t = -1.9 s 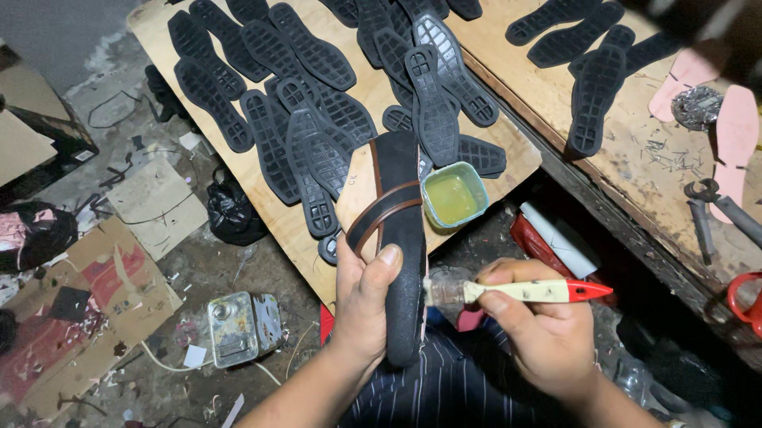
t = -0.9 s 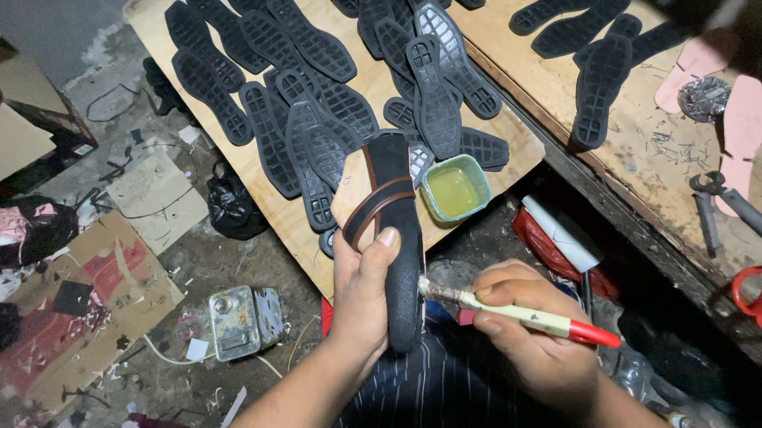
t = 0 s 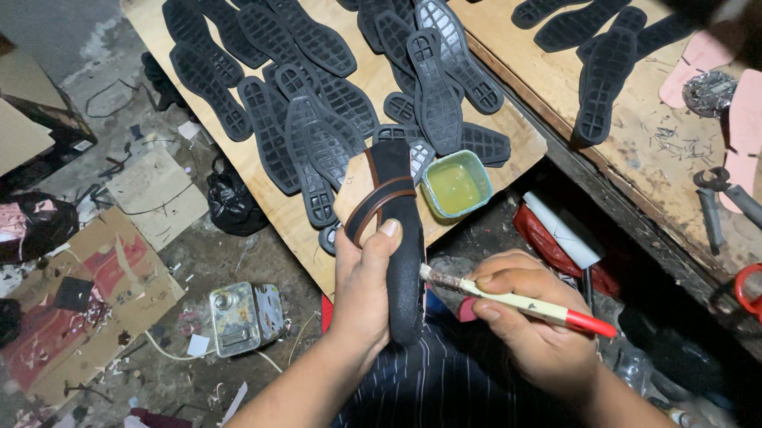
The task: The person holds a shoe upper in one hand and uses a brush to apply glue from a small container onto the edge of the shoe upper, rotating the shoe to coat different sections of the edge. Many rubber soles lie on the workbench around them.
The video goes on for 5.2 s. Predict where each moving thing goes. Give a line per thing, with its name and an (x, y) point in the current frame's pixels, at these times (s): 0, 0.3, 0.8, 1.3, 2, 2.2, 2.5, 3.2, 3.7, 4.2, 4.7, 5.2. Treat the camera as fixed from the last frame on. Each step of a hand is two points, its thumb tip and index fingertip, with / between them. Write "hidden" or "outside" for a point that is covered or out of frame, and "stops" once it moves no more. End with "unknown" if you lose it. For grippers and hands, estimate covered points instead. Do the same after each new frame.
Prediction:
black shoe upper with brown straps on a last: (392, 233) (389, 229) (382, 226) (382, 228) (381, 226) (381, 227) (383, 227) (386, 231) (380, 261) (380, 280) (339, 269) (388, 285)
cream glue brush with red handle tip: (518, 303) (517, 314) (511, 341) (506, 335) (502, 336) (500, 337) (501, 341) (500, 349) (581, 217) (529, 225) (518, 210) (471, 184)
left hand: (387, 225)/(381, 211) (383, 218)/(378, 211) (374, 213)/(374, 208) (376, 212)/(376, 208) (373, 208)/(374, 208) (372, 207)/(375, 204) (369, 205)/(392, 209) (371, 212)/(398, 214) (378, 221)/(429, 227) (399, 337)/(399, 310) (372, 320)/(357, 267) (419, 333)/(371, 236)
right hand: (480, 308)/(487, 286) (477, 320)/(483, 298) (467, 342)/(478, 318) (465, 332)/(479, 310) (462, 329)/(477, 310) (461, 332)/(475, 313) (461, 335)/(471, 317) (457, 342)/(467, 325) (548, 232)/(571, 193) (487, 288)/(529, 192) (495, 225)/(500, 182) (461, 189)/(468, 180)

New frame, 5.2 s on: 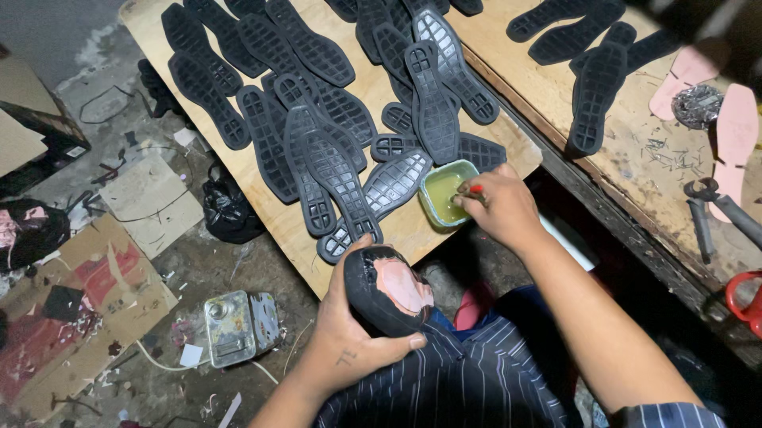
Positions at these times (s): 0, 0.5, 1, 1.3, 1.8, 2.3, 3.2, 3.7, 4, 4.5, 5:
black shoe upper with brown straps on a last: (387, 294) (398, 291) (423, 296) (422, 298) (428, 306) (427, 307) (423, 303) (423, 305) (421, 303) (419, 300) (421, 297)
cream glue brush with red handle tip: (468, 193) (512, 211) (551, 303) (545, 339) (560, 308) (557, 320) (546, 326) (551, 324) (545, 326) (542, 330) (536, 339)
left hand: (418, 342)/(369, 244) (421, 341)/(363, 233) (441, 345)/(406, 238) (440, 346)/(407, 246) (435, 339)/(424, 265) (434, 339)/(426, 262) (435, 348)/(416, 249) (434, 352)/(419, 249) (434, 352)/(416, 245) (434, 353)/(407, 238) (441, 351)/(402, 230)
right hand: (458, 198)/(464, 189) (499, 217)/(500, 211) (515, 307)/(521, 282) (501, 332)/(508, 310) (519, 310)/(521, 291) (512, 320)/(512, 300) (504, 327)/(504, 302) (505, 320)/(510, 300) (499, 325)/(502, 303) (497, 330)/(499, 305) (492, 333)/(497, 310)

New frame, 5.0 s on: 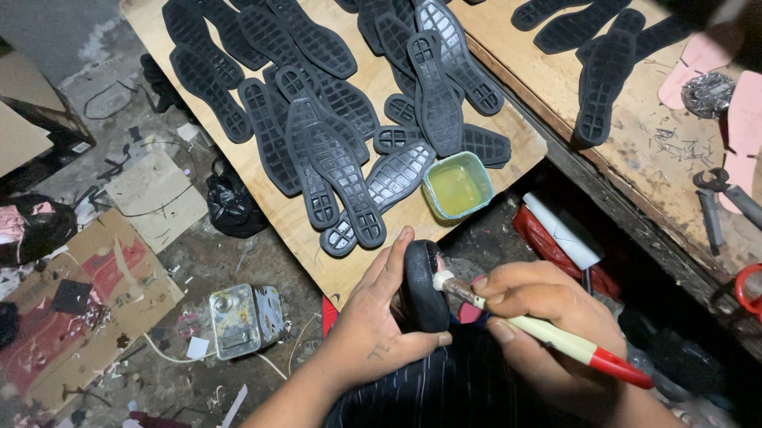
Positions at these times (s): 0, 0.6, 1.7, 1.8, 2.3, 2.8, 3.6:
cream glue brush with red handle tip: (541, 331) (532, 334) (527, 334) (543, 323) (543, 327) (537, 336) (531, 346)
left hand: (445, 343)/(405, 222) (445, 341)/(396, 221) (442, 336)/(388, 217) (440, 341)/(392, 220) (441, 345)/(423, 238) (441, 344)/(415, 233) (444, 341)/(403, 222)
right hand: (495, 325)/(501, 302) (487, 326)/(494, 307) (486, 327)/(491, 311) (491, 322)/(501, 302) (492, 316)/(508, 296) (487, 321)/(499, 306) (485, 333)/(492, 315)

